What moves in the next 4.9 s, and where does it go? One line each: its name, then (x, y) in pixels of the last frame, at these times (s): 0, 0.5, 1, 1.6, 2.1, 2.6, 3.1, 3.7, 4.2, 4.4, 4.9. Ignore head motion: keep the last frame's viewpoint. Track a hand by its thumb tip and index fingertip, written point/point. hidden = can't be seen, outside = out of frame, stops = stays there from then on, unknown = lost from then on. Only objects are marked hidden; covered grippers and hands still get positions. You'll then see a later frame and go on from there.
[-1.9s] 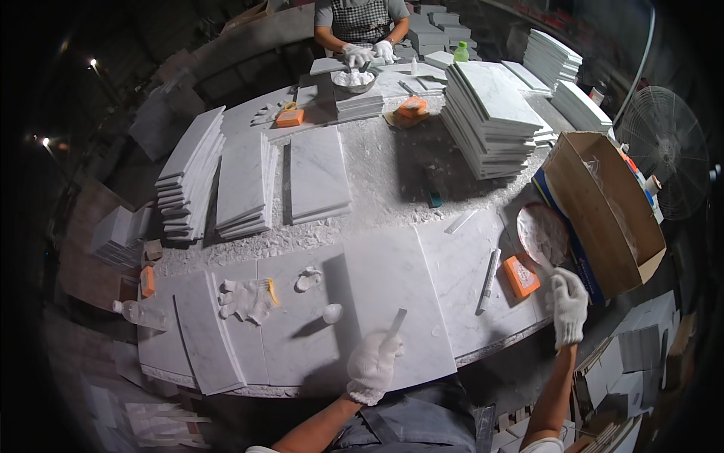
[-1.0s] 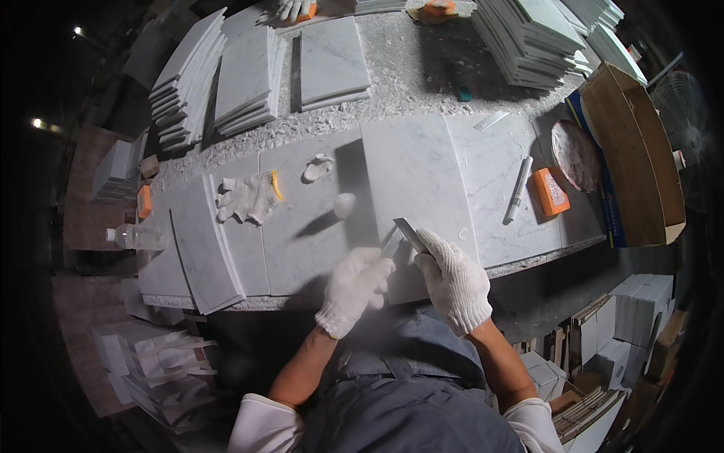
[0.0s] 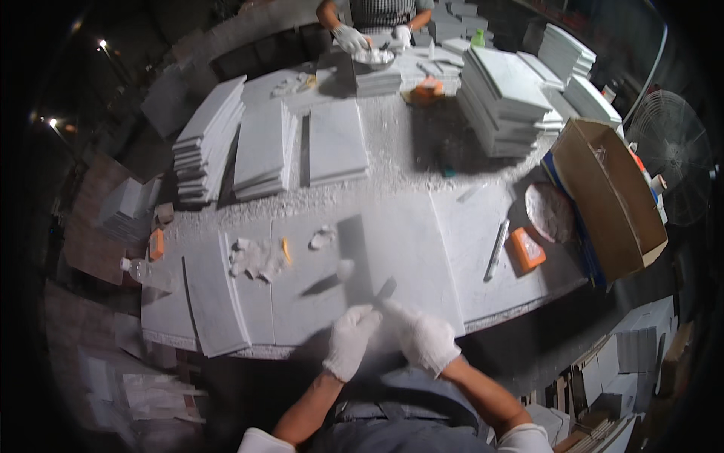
long steel scraper blade: (385, 291) (385, 297) (389, 293) (387, 295) (389, 293) (389, 295) (391, 299) (394, 304) (385, 304) (382, 303) (414, 306)
putty-stained scraper blade: (395, 288) (395, 282) (389, 294) (393, 292) (395, 292) (394, 290) (412, 277) (405, 292) (447, 289) (558, 241) (563, 235)
left hand: (377, 313)/(374, 310) (379, 316)/(381, 314) (379, 316)/(376, 311) (379, 317)/(376, 313) (381, 315)/(377, 311) (381, 314)/(380, 311) (378, 319)/(374, 307) (379, 327)/(381, 315) (373, 329)/(374, 317) (364, 327)/(361, 316) (388, 320)/(389, 309)
right hand: (403, 325)/(386, 301) (407, 308)/(395, 285) (406, 312)/(390, 288) (408, 306)/(397, 287) (411, 313)/(403, 291) (402, 314)/(396, 292) (421, 300)/(416, 278) (419, 317)/(409, 292) (456, 314)/(460, 288) (563, 260)/(567, 249) (573, 229)/(580, 221)

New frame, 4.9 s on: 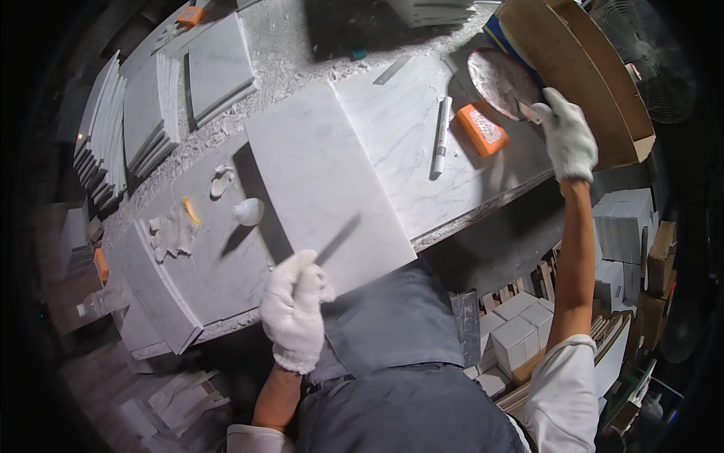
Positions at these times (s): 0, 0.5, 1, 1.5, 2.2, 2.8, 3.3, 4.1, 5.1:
long steel scraper blade: (338, 239) (447, 250) (491, 214) (450, 187) (366, 191) (362, 198) (364, 226) (479, 205) (486, 178)
left hand: (308, 269)/(308, 252) (411, 278)/(417, 270) (401, 206)/(377, 142) (402, 265)/(390, 197) (371, 277)/(370, 271) (370, 274)/(369, 276) (370, 274)/(368, 275) (371, 240)/(343, 190) (455, 346)/(447, 319)
right hand: (542, 105)/(549, 96) (422, 260)/(404, 250) (471, 234)/(464, 212) (452, 214)/(458, 183) (402, 202)/(380, 183) (404, 202)/(380, 187) (410, 227)/(379, 214) (484, 225)/(484, 208) (487, 204)/(488, 188)

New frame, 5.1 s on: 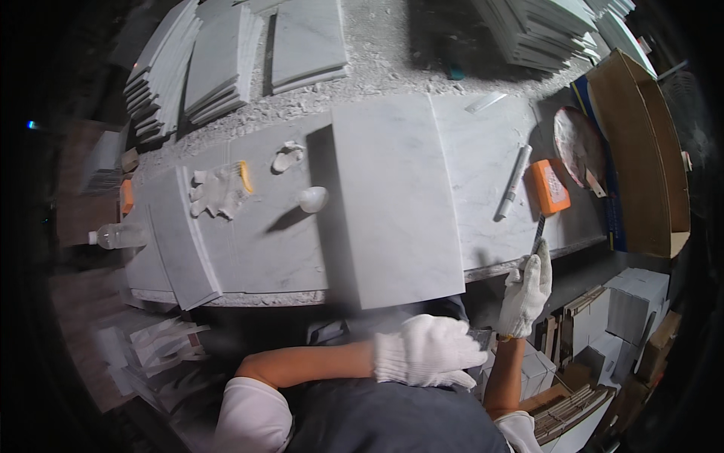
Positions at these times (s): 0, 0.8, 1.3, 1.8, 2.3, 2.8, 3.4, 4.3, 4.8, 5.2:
long steel scraper blade: (540, 231) (525, 257) (462, 276) (437, 298) (449, 299) (465, 220) (417, 19) (400, 5) (407, 7) (407, 4)
white marble tile: (397, 198) (397, 198) (396, 199) (396, 202) (393, 201) (399, 200) (382, 46) (387, 29) stops
left hand: (471, 379)/(471, 353) (387, 330)/(387, 319) (356, 294)/(346, 269) (356, 263)/(346, 250) (358, 258)/(339, 248) (373, 254)/(370, 254) (336, 77)/(338, 86) (247, 87)/(248, 70) (246, 91)/(243, 78) (247, 92)/(244, 78)
right hand: (535, 257)/(538, 241) (508, 274)/(499, 268) (466, 291)/(467, 280) (455, 300)/(453, 294) (457, 312)/(458, 296) (459, 248)/(455, 241) (422, 49)/(418, 52) (407, 18)/(404, 24) (414, 19)/(410, 23) (414, 14)/(409, 20)

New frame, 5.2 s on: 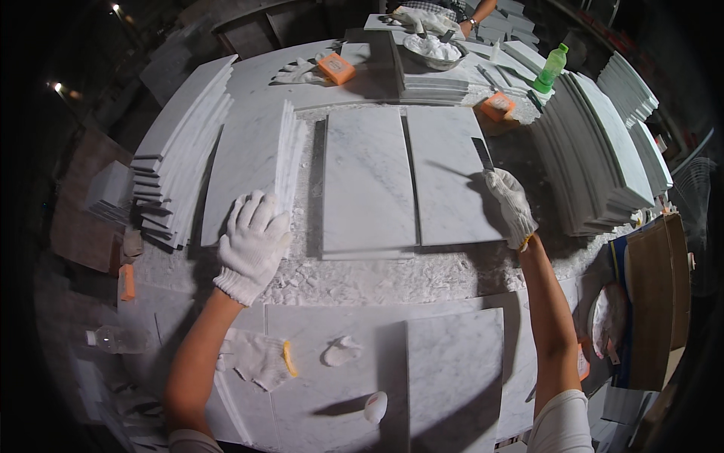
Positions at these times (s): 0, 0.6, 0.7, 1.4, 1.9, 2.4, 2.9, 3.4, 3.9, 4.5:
long steel scraper blade: (482, 154) (475, 153) (472, 154) (471, 153) (471, 152) (472, 151) (469, 151) (472, 152) (435, 118) (263, 126)
white marble tile: (455, 173) (449, 173) (450, 174) (448, 173) (447, 173) (446, 174) (445, 174) (448, 173) (397, 154) (244, 167)
left hand: (284, 237)/(283, 218) (287, 238)/(283, 216) (287, 240)/(283, 217) (290, 241)/(281, 215) (292, 242)/(283, 214) (293, 242)/(282, 215) (292, 241)/(281, 215) (291, 241)/(283, 215) (297, 271)/(283, 244) (289, 387)/(273, 370)
right hand: (488, 172)/(480, 175) (480, 175)/(474, 176) (479, 175)/(473, 176) (480, 171)/(473, 175) (479, 171)/(472, 174) (479, 172)/(473, 174) (478, 172)/(473, 175) (483, 171)/(475, 175) (443, 147)/(425, 152) (265, 174)/(261, 169)

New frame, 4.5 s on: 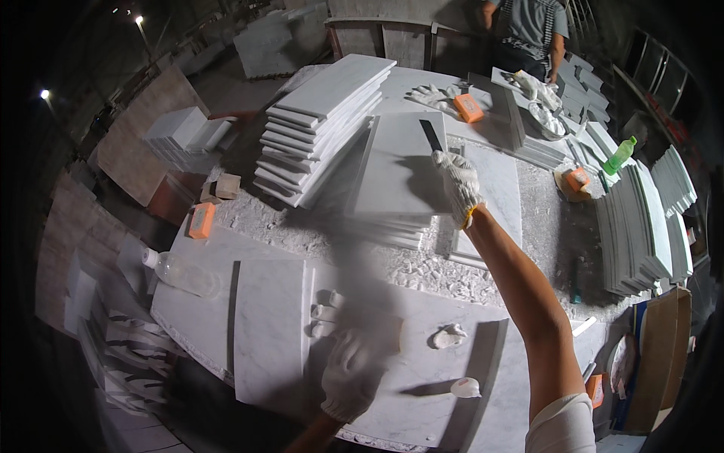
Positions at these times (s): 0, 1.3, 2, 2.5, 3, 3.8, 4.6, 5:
long steel scraper blade: (431, 136) (621, 303) (572, 402) (549, 421) (505, 441) (547, 428) (440, 448) outside
grey-veined marble tile: (511, 391) (511, 391) (511, 391) (511, 391) (502, 388) (508, 394) (334, 372) (258, 318)
left hand: (385, 364)/(371, 346) (396, 414)/(398, 401) (554, 348)/(554, 310) outside/(482, 442) (464, 443)/(458, 412) (494, 433)/(475, 418) (316, 448)/(297, 415) (231, 364)/(231, 347)
right hand: (422, 174)/(413, 169) (626, 337)/(612, 308) (559, 420)/(569, 410) (547, 434)/(551, 422) (507, 452)/(514, 444) (537, 446)/(531, 441) outside outside

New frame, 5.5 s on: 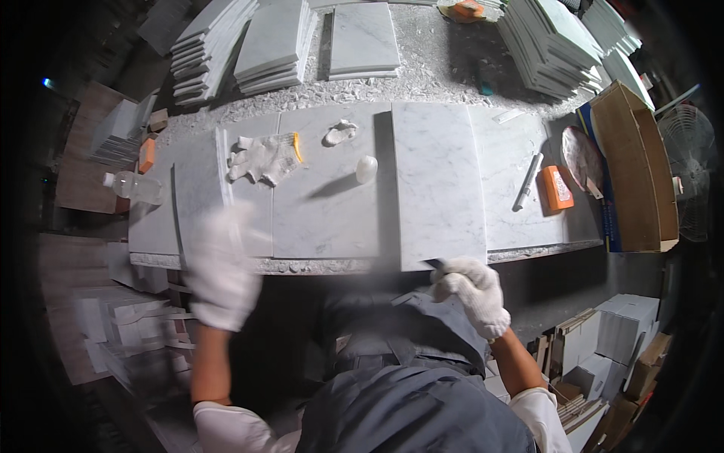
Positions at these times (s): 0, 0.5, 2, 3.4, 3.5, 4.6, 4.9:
long steel scraper blade: (433, 264) (553, 264) (559, 242) (503, 262) (508, 261) (574, 173) (572, 172)
left hand: (258, 244)/(243, 218) (464, 129)/(442, 97) (463, 333)/(473, 315) (393, 253)/(378, 236) (393, 253)/(377, 236) (396, 265)/(376, 233) (397, 265)/(376, 232)
right hand: (447, 278)/(439, 274) (539, 279)/(533, 272) (545, 257)/(541, 251) (500, 281)/(498, 270) (505, 279)/(503, 269) (583, 186)/(584, 182) (580, 185)/(580, 183)

